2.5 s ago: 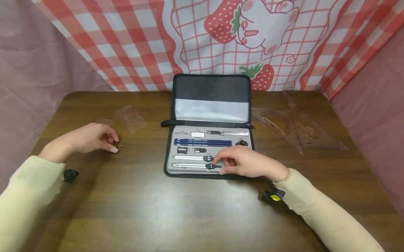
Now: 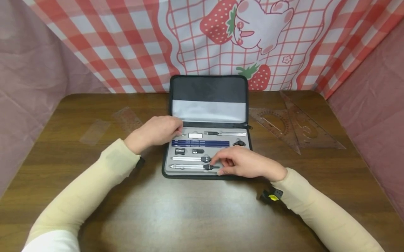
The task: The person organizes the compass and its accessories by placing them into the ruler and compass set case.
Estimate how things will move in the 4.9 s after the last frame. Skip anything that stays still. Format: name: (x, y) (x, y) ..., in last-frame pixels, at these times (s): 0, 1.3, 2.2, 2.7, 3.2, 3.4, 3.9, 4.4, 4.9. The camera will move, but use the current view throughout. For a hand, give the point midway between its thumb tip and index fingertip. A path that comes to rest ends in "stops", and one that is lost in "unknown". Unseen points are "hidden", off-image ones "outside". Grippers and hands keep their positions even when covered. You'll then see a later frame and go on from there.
clear rectangular stencil ruler: (128, 119) (128, 119) (128, 119) (129, 119) (131, 115) (135, 112) (162, 90) (172, 97) (174, 101)
left hand: (182, 132) (182, 132) (142, 119) (131, 117) (133, 115) (134, 104) (156, 85) (168, 90) (173, 90)
right hand: (218, 169) (240, 149) (237, 152) (255, 97) (248, 90) stops

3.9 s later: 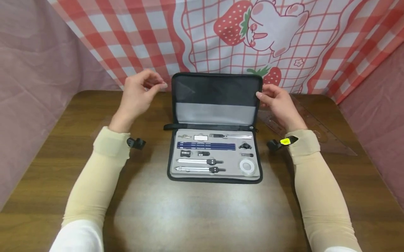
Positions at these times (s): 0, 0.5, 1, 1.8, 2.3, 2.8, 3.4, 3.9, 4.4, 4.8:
clear rectangular stencil ruler: (174, 89) (183, 96) (184, 100) (185, 103) (185, 103) (185, 103) hidden hidden hidden hidden
small translucent template plate: (106, 128) (106, 128) (106, 128) (107, 127) (108, 126) (111, 123) (188, 86) (191, 83) (187, 92) (187, 96)
left hand: (168, 84) (179, 90) (184, 90) (164, 88) (108, 124) (114, 123) (191, 83) (195, 77) (189, 88) (184, 90)

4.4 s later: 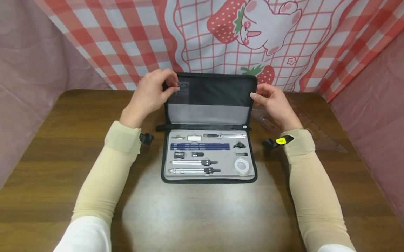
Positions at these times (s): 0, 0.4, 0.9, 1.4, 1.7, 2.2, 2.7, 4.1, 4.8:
small translucent template plate: (180, 91) (180, 95) (181, 99) (182, 99) stops
clear set square with protractor: (266, 122) (266, 122) (266, 122) (266, 122) (266, 122) (266, 122) (274, 123) (291, 78) (256, 84)
left hand: (182, 87) (177, 89) (179, 97) (178, 84) (180, 82) (180, 84) (179, 83) (185, 85) (187, 87)
right hand: (254, 93) (254, 93) (254, 93) (255, 94) (255, 94) (267, 103) (272, 119) (296, 72) (268, 72)

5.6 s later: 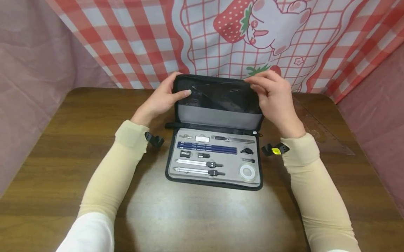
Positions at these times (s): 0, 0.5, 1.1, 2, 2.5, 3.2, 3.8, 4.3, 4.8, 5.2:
clear set square with protractor: (229, 96) (221, 103) (217, 111) (221, 113) stops
long clear set square: (318, 132) (318, 132) (318, 132) (318, 132) (318, 132) (311, 127) (315, 112) (290, 99) (245, 97) (236, 100)
right hand: (252, 82) (242, 89) (226, 103) (249, 88) (321, 111) (308, 123) (314, 95) (291, 89) (256, 89) (246, 91)

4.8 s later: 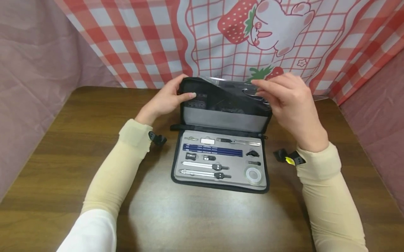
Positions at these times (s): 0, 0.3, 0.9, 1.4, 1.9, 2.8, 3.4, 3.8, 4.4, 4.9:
long clear set square: (251, 94) (241, 98) (234, 103) (232, 106) (231, 108) (245, 105) (247, 102) (249, 101) (249, 103) (244, 107)
right hand: (259, 90) (250, 91) (249, 92) (248, 95) (246, 98) (277, 93) (283, 78) (285, 77) (282, 83) (275, 93)

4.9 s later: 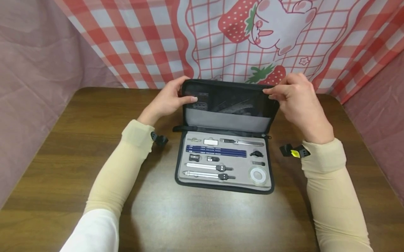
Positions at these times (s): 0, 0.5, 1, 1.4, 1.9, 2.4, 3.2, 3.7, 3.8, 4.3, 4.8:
black zippered compass set case: (226, 133) (226, 133) (226, 134) (226, 134) (227, 134) (226, 147) (223, 160) (224, 160) (224, 160) (224, 156) (223, 153)
left hand: (201, 93) (201, 93) (201, 93) (200, 93) (200, 96) (202, 114) (191, 161) (190, 178) (191, 178) (197, 173) (207, 170)
right hand: (276, 92) (276, 97) (271, 95) (274, 93) (273, 98) (275, 125) (272, 171) (266, 176) (265, 178) (257, 178) (262, 154)

